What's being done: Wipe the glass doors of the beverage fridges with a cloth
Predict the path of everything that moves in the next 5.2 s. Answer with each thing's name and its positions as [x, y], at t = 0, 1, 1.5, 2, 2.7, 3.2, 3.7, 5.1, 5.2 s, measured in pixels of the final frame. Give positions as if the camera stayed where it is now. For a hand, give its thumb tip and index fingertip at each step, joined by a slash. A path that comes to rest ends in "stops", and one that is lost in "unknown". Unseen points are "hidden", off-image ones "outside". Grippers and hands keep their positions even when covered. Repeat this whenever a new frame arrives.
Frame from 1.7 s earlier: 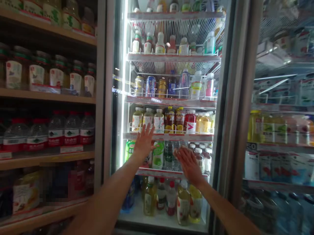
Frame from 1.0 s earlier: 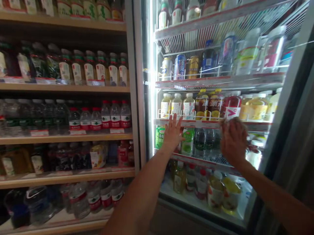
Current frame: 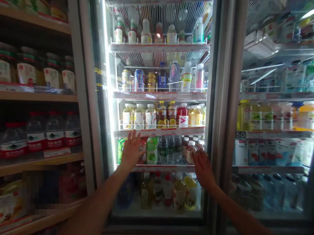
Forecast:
small beige cloth: [197, 155] [150, 144] [132, 129] [106, 134] [156, 95] [206, 84] hidden [208, 93] [195, 97]
left hand: [144, 148]/[140, 133] [126, 158]/[126, 141] [111, 159]/[112, 142] [93, 159]/[93, 142] [124, 125]/[121, 110] [143, 114]/[137, 98] [142, 115]/[136, 98] [146, 123]/[138, 105] [147, 124]/[139, 105]
right hand: [198, 160]/[195, 151] [154, 155]/[144, 148] [135, 143]/[127, 135] [107, 145]/[100, 140] [154, 113]/[145, 104] [195, 92]/[196, 78] unknown

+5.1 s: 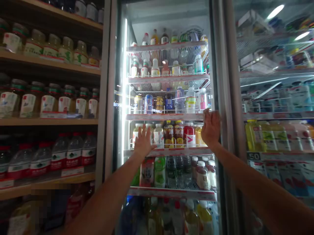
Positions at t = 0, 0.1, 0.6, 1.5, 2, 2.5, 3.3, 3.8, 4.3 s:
small beige cloth: [211, 117] [200, 120] [181, 141] [185, 140] [178, 130] [153, 123] [127, 123] [128, 124] [130, 120]
left hand: [155, 144]/[148, 127] [155, 145]/[148, 127] [155, 146]/[148, 128] [153, 152]/[149, 138] [185, 138]/[183, 128] [157, 129]/[154, 120] [138, 126]/[131, 118] [138, 129]/[136, 120] [140, 121]/[138, 112]
right hand: [197, 128]/[194, 117] [196, 131]/[194, 120] [188, 148]/[180, 140] [190, 148]/[188, 136] [191, 140]/[192, 129] [192, 143]/[192, 131] [195, 142]/[191, 131] stops

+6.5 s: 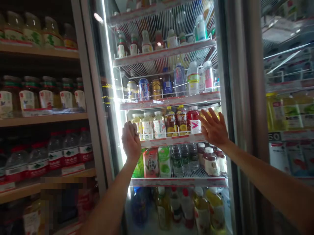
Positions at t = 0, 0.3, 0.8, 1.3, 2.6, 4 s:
small beige cloth: [132, 129] [160, 130] [154, 147] [130, 155] [139, 118] [188, 131]
left hand: [142, 134]/[136, 123] [157, 138]/[157, 127] [155, 156]/[156, 146] [142, 161]/[138, 151] [154, 127]/[152, 116] [177, 136]/[183, 127]

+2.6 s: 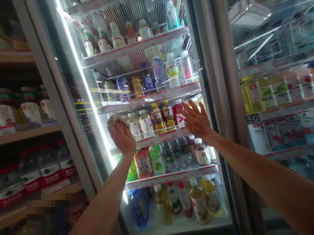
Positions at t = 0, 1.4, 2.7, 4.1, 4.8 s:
small beige cloth: [117, 122] [171, 127] [136, 131] [148, 130] [113, 123]
left hand: [137, 129]/[131, 117] [162, 134]/[165, 123] [143, 141]/[141, 129] [145, 138]/[143, 128] [132, 128]/[126, 117]

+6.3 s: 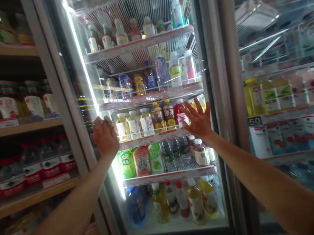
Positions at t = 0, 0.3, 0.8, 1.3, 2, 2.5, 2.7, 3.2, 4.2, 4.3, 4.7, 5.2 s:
small beige cloth: [103, 124] [162, 118] [172, 132] [174, 140] [114, 136] [114, 136] [164, 137] [156, 136] [106, 151] [101, 157] [90, 167] [160, 125]
left hand: [117, 128]/[112, 118] [154, 128]/[158, 119] [165, 140]/[172, 131] [167, 146]/[173, 137] [131, 140]/[127, 131] [130, 140]/[124, 129] [155, 144]/[159, 135] [151, 145]/[155, 136] [121, 153]/[114, 145] [116, 154]/[107, 147] [110, 161]/[100, 154] [158, 133]/[155, 119]

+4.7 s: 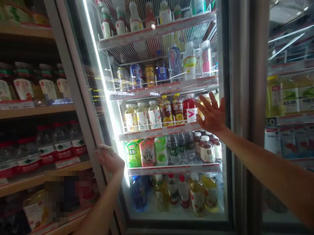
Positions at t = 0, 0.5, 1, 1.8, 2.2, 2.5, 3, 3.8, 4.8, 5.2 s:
small beige cloth: [103, 151] [173, 117] [185, 99] [151, 93] [205, 60] [213, 158] [183, 143] [134, 167] [156, 129] [177, 120]
left hand: [120, 149]/[112, 140] [169, 125]/[169, 111] [154, 133]/[139, 116] [153, 133]/[140, 116] [154, 133]/[140, 117] [156, 143]/[146, 128] [142, 168]/[140, 155] [117, 178]/[115, 163] [123, 171]/[121, 156] [147, 156]/[144, 141]
right hand: [197, 115]/[194, 102] [194, 114]/[191, 102] [186, 114]/[179, 106] [156, 105]/[147, 97] [199, 78]/[196, 64] [219, 161]/[210, 153] [188, 150]/[176, 143] [141, 166]/[127, 163] [163, 150]/[150, 145] [184, 142]/[172, 135]

